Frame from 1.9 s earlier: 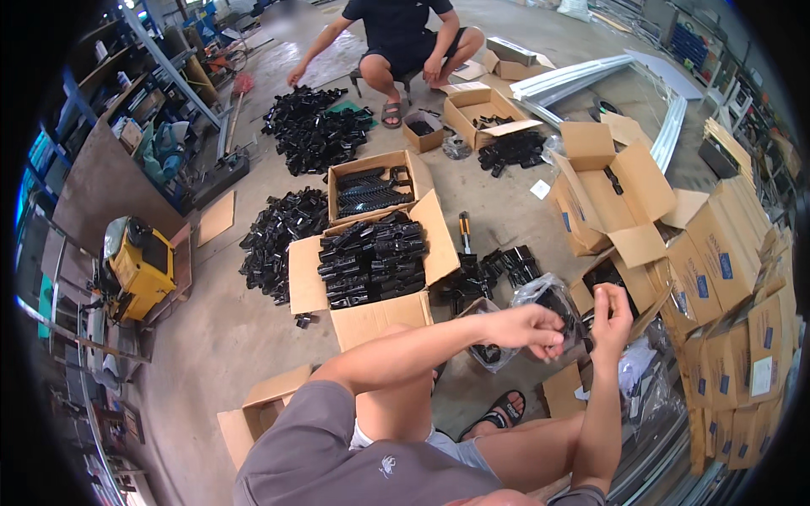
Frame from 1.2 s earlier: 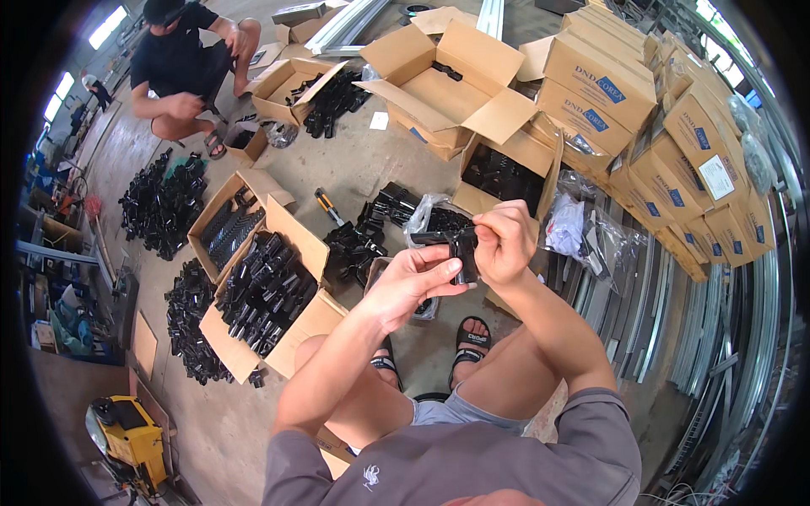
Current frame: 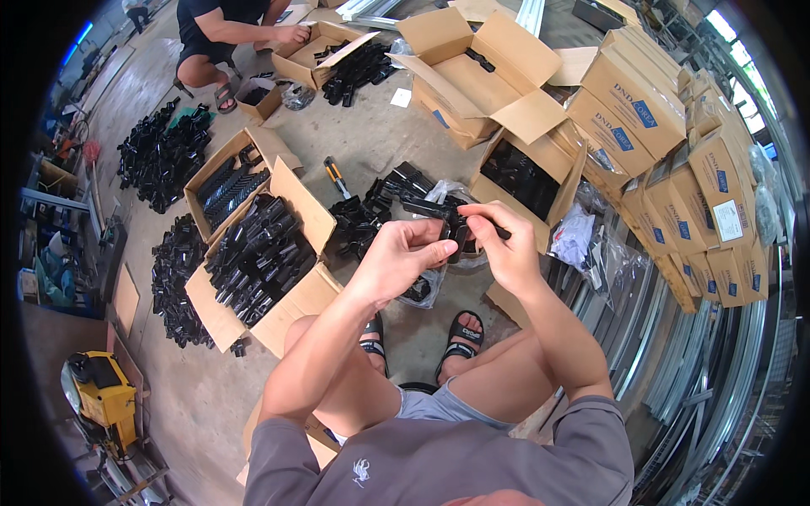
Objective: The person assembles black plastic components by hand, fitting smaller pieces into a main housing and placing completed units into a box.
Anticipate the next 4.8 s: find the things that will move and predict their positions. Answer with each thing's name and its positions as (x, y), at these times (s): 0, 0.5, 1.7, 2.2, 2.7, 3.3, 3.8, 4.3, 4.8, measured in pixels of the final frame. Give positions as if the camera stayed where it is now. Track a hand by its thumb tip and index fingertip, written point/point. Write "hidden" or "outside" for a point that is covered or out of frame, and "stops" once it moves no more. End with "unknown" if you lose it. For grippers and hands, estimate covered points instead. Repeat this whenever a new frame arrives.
black metal pipe joint assembly: (454, 223) (451, 222) (450, 232) (395, 202) (394, 212) (403, 207) (415, 208) (421, 217) (419, 215)
small black bolt: hidden hidden hidden hidden hidden hidden (461, 199) (421, 217) hidden
left hand: (456, 253)/(457, 236) (453, 249)/(449, 237) (460, 266)/(452, 241) (401, 223)/(392, 200) (403, 240)/(392, 211) (401, 238)/(389, 207) (396, 223)/(393, 199) (407, 233)/(400, 206) (402, 231)/(397, 207)
right hand: (468, 222)/(464, 213) (465, 223)/(462, 216) (454, 237)/(461, 224) (473, 239)/(479, 240) (473, 224)/(479, 218) (472, 215)/(476, 212) (467, 206)/(467, 194) (429, 226)/(424, 221) (423, 225)/(416, 219)

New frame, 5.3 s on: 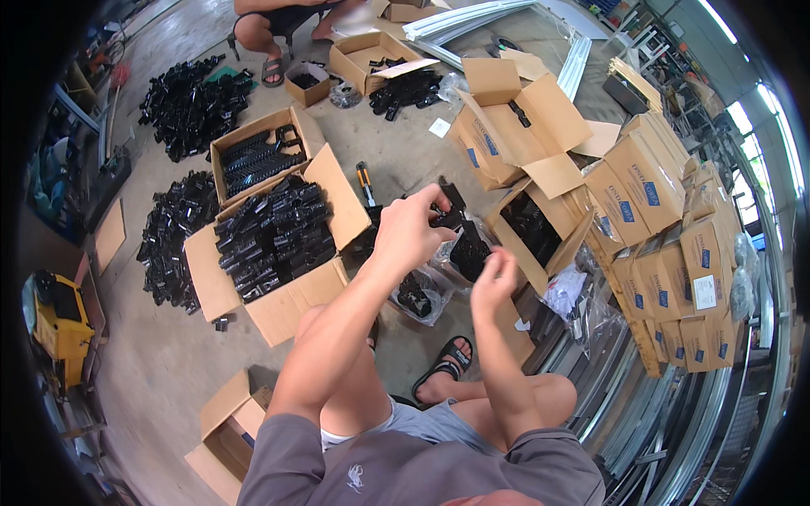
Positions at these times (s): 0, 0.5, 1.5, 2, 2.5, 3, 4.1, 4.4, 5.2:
black metal pipe joint assembly: (449, 210) (457, 207) (479, 210) (482, 206) (512, 216) (502, 213) (498, 214) (499, 215) (492, 209)
left hand: (451, 236)/(439, 207) (459, 222)/(446, 204) (476, 231)/(463, 209) (471, 220)/(468, 209) (505, 236)/(494, 217) (500, 239)/(487, 218) (489, 238)/(480, 218) (494, 242)/(482, 221) (486, 233)/(477, 213)
right hand: (495, 256)/(491, 251) (413, 305)/(413, 299) (434, 298)/(432, 297) (515, 239)/(514, 232) (524, 235)/(526, 225) (510, 232)/(513, 221) (508, 232)/(506, 225) (512, 229)/(508, 223) (500, 231)/(500, 221)

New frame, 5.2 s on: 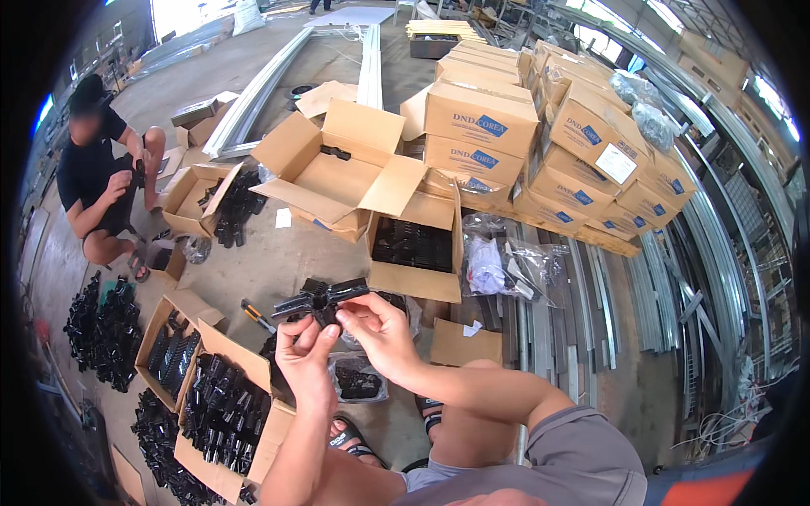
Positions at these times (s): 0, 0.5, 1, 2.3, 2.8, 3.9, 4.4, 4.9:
black metal pipe joint assembly: (321, 305) (330, 303) (319, 309) (218, 325) (241, 329) (340, 345) (361, 360) (357, 352)
black metal clamp half: hidden hidden hidden hidden (319, 290) (335, 333) (360, 356) (348, 340)
left hand: (332, 329)/(310, 320) (342, 330)/(320, 322) (330, 333)/(309, 325) (226, 343)/(224, 326) (256, 348)/(241, 333) (350, 367)/(308, 320) (370, 367)/(355, 340) (348, 351)/(344, 338)
right hand: (343, 316)/(339, 305) (347, 312)/(343, 303) (350, 308)/(349, 286) (357, 305)/(357, 303) (328, 298)/(329, 293) (354, 356)/(351, 327) (363, 372)/(366, 335) (362, 344)/(358, 319)

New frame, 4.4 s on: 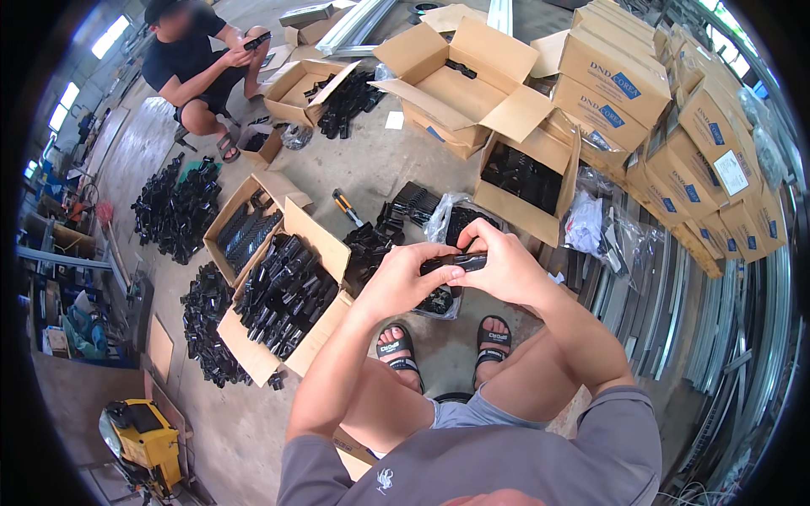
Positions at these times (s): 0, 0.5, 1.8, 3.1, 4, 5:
black metal pipe joint assembly: (453, 267) (452, 257) (435, 257) (375, 228) (343, 240) (344, 239)
black metal clamp half: (453, 262) (447, 242) (433, 253) (374, 225) (342, 237) (343, 236)
left hand: (460, 276)/(452, 246) (444, 254)/(442, 239) (433, 271)/(424, 247) (382, 238)/(368, 221) (348, 250)/(333, 235) (346, 250)/(334, 234)
right hand: (452, 279)/(466, 243) (462, 249)/(463, 225) (467, 266)/(457, 215) (456, 212)/(451, 211) (417, 243)/(417, 242) (408, 248)/(412, 246)

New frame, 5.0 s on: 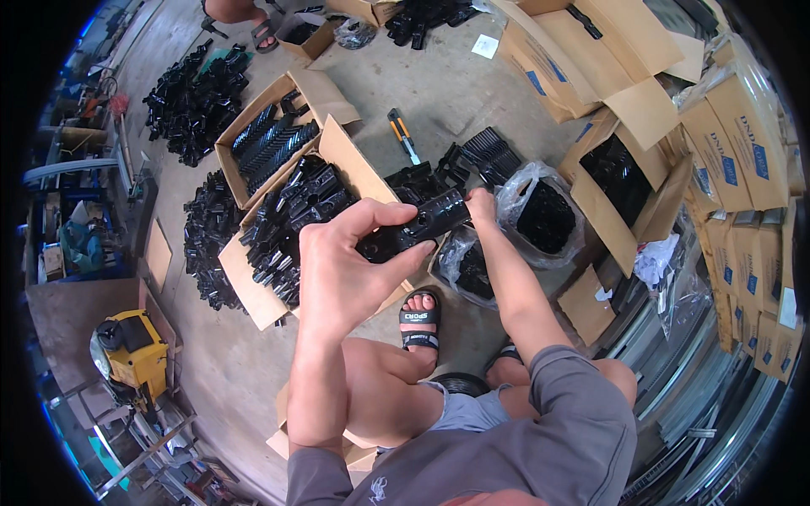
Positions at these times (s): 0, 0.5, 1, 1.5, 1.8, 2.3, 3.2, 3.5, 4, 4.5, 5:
black metal pipe joint assembly: (415, 229) (433, 232) (536, 301) (549, 298) (527, 268) (466, 215) (454, 213) (463, 222) (528, 284) (552, 267) (561, 264)
black metal clamp half: (415, 225) (433, 228) (535, 297) (547, 293) (526, 251) (453, 201) (442, 204) (450, 211) (519, 269) (548, 257) (558, 256)
small black bolt: hidden (484, 143) (552, 288) hidden hidden hidden hidden hidden hidden hidden hidden
small black nut: hidden hidden hidden hidden hidden hidden hidden hidden (553, 280) (571, 272) hidden
left hand: (415, 248)/(402, 218) (427, 253)/(413, 223) (528, 308)/(526, 279) (543, 307)/(546, 275) (530, 266)/(526, 233) (445, 206)/(435, 167) (440, 198)/(432, 170) (448, 198)/(442, 174) (520, 273)/(508, 239) (542, 275)/(530, 241) (555, 288)/(543, 253)
right hand: (463, 200)/(467, 198) (483, 152)/(489, 138) (561, 299)/(571, 295) (575, 305)/(578, 298) (609, 233)/(600, 226) (478, 269)/(482, 259) (480, 269)/(480, 266) (509, 203)/(508, 201) (562, 296)/(567, 273) (573, 287)/(576, 266) (577, 279)/(568, 258)

